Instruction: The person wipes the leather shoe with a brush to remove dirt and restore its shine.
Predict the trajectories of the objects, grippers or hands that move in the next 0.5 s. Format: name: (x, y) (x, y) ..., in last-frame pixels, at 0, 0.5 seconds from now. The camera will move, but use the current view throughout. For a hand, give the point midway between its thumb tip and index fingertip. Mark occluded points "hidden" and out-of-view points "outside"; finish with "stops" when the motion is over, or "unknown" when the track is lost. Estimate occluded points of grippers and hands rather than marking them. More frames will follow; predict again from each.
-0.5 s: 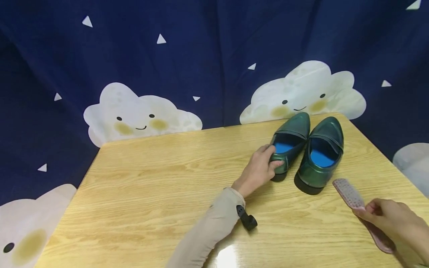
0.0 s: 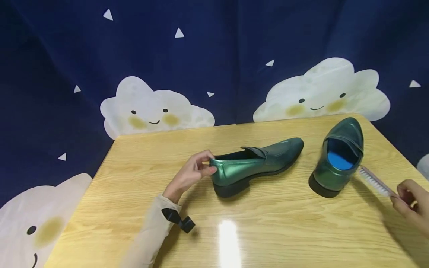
green leather loafer: (256, 165) (252, 182)
left hand: (220, 168) (203, 179)

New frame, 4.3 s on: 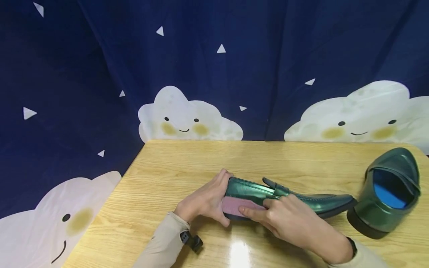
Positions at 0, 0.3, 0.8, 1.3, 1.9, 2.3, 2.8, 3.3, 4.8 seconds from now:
pink shoe brush: (247, 209) (251, 190) (253, 188) (248, 212) (257, 186) (251, 209) (258, 190) (261, 190) (268, 190)
right hand: (253, 210) (254, 204) (256, 200) (251, 215) (259, 198) (255, 210) (260, 201) (264, 199) (272, 197)

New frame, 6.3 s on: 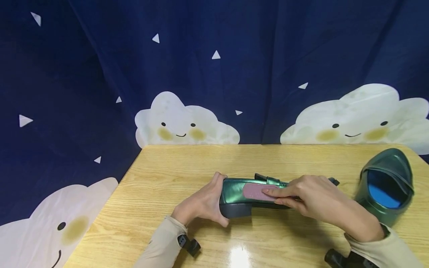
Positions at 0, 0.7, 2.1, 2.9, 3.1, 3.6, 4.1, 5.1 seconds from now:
green leather loafer: (272, 186) (273, 190) (271, 202) (270, 192) (270, 202) (269, 190) (266, 196) (266, 196)
pink shoe brush: (267, 193) (265, 199) (275, 192) (277, 205) (279, 194) (281, 201) (289, 191) (291, 195)
right hand: (273, 199) (271, 200) (282, 198) (284, 206) (287, 200) (291, 206) (300, 196) (300, 202)

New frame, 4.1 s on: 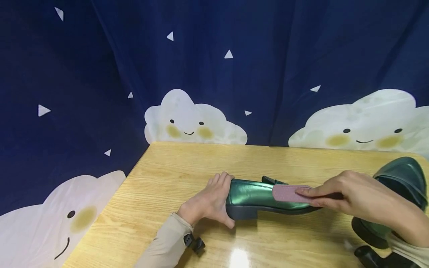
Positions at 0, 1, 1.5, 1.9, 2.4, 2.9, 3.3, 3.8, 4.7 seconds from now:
green leather loafer: (272, 198) (273, 198) (274, 197) (272, 192) (272, 198) (275, 198) (279, 201) stops
pink shoe brush: (298, 194) (299, 198) (300, 189) (293, 198) (300, 191) (308, 200) (315, 206) (312, 219) (326, 217)
right hand: (309, 199) (309, 204) (309, 196) (301, 202) (308, 202) (317, 213) (320, 218) (322, 229) (329, 229)

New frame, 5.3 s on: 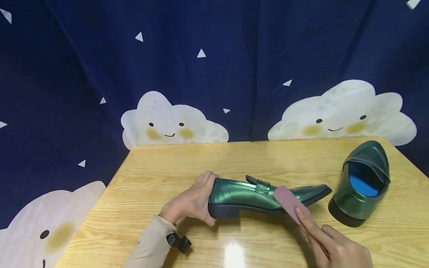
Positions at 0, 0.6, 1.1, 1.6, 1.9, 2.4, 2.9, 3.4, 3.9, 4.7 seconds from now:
pink shoe brush: (297, 210) (294, 213) (321, 203) (293, 217) (310, 209) (338, 201) (307, 213) (310, 211) (330, 205) (340, 203)
right hand: (303, 220) (302, 222) (325, 211) (297, 225) (317, 219) (345, 213) (313, 220) (315, 220) (336, 218) (348, 217)

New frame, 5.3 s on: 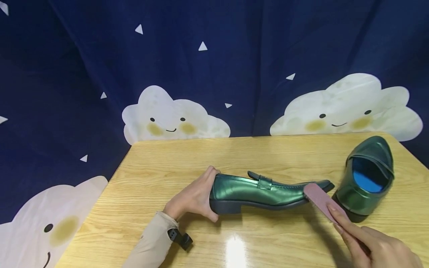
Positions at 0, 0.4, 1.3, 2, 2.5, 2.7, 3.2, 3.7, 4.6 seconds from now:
green leather loafer: (264, 193) (265, 195) (258, 192) (256, 193) (254, 195) (255, 196) (256, 200) stops
pink shoe brush: (328, 206) (313, 212) (334, 202) (324, 209) (324, 211) (323, 215) (328, 215) (317, 212) (312, 203)
left hand: (222, 196) (222, 196) (215, 189) (213, 188) (211, 190) (210, 192) (219, 196) (232, 184) (235, 191)
right hand: (340, 220) (327, 223) (339, 217) (333, 222) (333, 226) (335, 229) (339, 231) (324, 222) (320, 211)

